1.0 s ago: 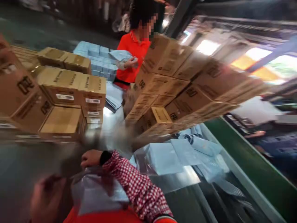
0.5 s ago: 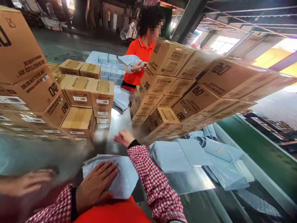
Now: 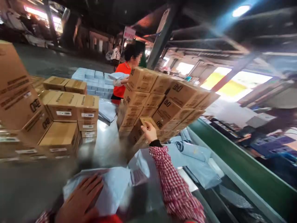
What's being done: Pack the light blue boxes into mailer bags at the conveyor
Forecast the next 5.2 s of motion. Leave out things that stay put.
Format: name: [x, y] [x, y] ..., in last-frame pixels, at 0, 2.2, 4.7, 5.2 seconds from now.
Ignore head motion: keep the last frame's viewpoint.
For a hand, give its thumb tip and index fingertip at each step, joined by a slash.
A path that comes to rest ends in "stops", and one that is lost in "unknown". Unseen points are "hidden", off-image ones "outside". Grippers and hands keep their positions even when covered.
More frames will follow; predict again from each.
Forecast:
box wrapped in light blue mailer bag: [101, 191] [122, 142] stops
box wrapped in light blue mailer bag: [145, 166] [145, 166] hidden [131, 145]
left hand: [95, 209]/[104, 186] [117, 157]/[117, 160] unknown

